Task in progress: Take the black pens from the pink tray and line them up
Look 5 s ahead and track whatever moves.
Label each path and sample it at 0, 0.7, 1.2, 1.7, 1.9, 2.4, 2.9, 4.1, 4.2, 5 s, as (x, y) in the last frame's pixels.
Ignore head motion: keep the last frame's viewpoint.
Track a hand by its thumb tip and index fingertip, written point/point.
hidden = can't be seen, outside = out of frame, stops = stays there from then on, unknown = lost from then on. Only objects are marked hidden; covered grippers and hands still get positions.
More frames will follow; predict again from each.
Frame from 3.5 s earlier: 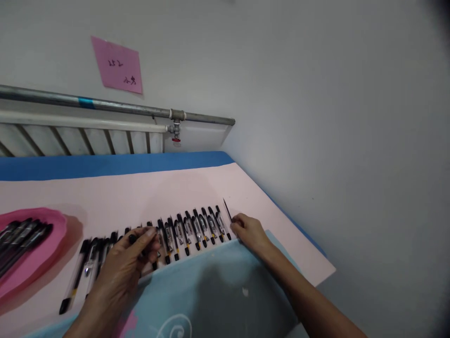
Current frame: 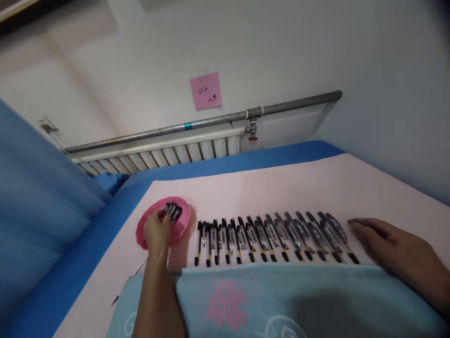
black gel pen: hidden hidden (182, 210) (263, 250) (259, 254) (269, 254) (268, 260) (266, 247) (267, 252) (261, 248)
clear and black pen cap: hidden hidden (177, 193) (248, 227) (222, 218) hidden hidden hidden hidden (216, 226)
left hand: (168, 215)/(167, 213) (168, 215)/(164, 216) (184, 204)/(183, 201) (246, 216)/(250, 213) (220, 208)/(220, 206) (248, 222)/(254, 221) (245, 220)/(249, 221) (241, 218)/(246, 218) (240, 218)/(245, 218) (219, 209)/(220, 211)
right hand: (354, 225)/(350, 225) (352, 229)/(348, 227) (356, 228)/(349, 225) (273, 260)/(275, 271) (272, 265)/(275, 274) (275, 259)/(269, 270) (276, 263)/(271, 275) (272, 260)/(276, 263) (274, 255)/(270, 262) (274, 263)/(277, 265)

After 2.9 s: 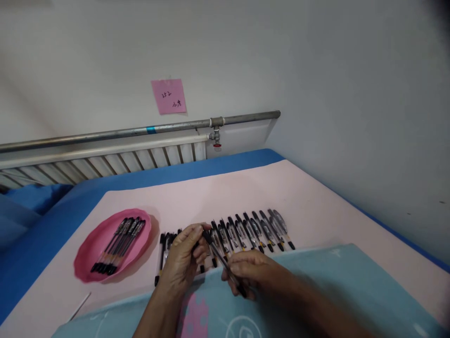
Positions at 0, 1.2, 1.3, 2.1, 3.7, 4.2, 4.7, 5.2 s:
black gel pen: (224, 263) (222, 250) (224, 256) (220, 252) (295, 230) stops
clear and black pen cap: hidden hidden hidden (174, 237) hidden (221, 270) stops
thin black pen refill: hidden hidden hidden hidden hidden (240, 253) (290, 223) (289, 223)
left hand: (202, 226)/(208, 227) (199, 225)/(205, 224) (198, 225)/(204, 224) (177, 218)/(179, 220) unknown
right hand: (230, 265)/(226, 277) (227, 263)/(231, 264) (228, 257)/(227, 265) (230, 264)/(233, 266) (303, 227)/(293, 226) (283, 249)/(274, 247) (299, 226)/(291, 226) (296, 226)/(292, 229)

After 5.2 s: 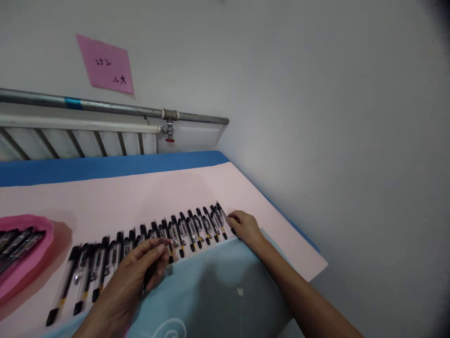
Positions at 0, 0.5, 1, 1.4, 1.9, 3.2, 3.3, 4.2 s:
clear and black pen cap: (148, 277) (149, 277) (153, 273) (155, 279) (153, 282) (213, 234) (227, 212) (227, 216)
left hand: (168, 248)/(168, 241) (168, 247)/(167, 242) (166, 248)/(171, 237) (168, 252)/(171, 238) (169, 252)/(173, 237) (162, 243)/(164, 228) (159, 241)/(162, 229) (151, 241)/(154, 231)
right hand: (229, 217)/(226, 220) (229, 218)/(227, 222) (204, 238)/(199, 240) (170, 260)/(166, 261) (237, 223)/(232, 223) (215, 230)/(209, 227) (230, 214)/(225, 212) (233, 212)/(228, 214)

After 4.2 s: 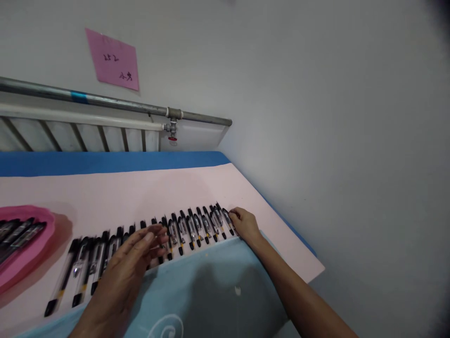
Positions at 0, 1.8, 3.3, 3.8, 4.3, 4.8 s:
black gel pen: hidden outside (145, 261) (145, 255) (145, 253) (145, 257)
clear and black pen cap: hidden outside (110, 234) (99, 235) stops
left hand: (152, 236)/(155, 227) (4, 224)/(8, 221) (129, 226)/(138, 223) (121, 224)/(129, 221) stops

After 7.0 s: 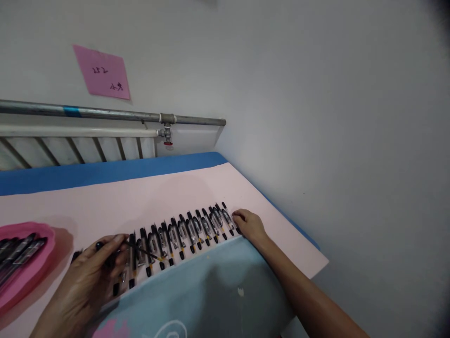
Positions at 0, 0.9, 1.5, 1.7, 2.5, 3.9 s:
thin black pen refill: (148, 253) (234, 209) hidden hidden hidden hidden
clear and black pen cap: (103, 249) (152, 263) (158, 271) (161, 277) (161, 272) (183, 266)
left hand: (126, 239)/(124, 237) (171, 251)/(173, 247) (166, 247)/(176, 244) (170, 249)/(178, 244) (176, 255)/(184, 250) (180, 254)/(190, 240)
right hand: (237, 214)/(232, 215) (242, 219)/(237, 218) (224, 229)/(219, 228) (186, 263)/(176, 258) (242, 217)/(237, 219) (188, 278)/(183, 270)

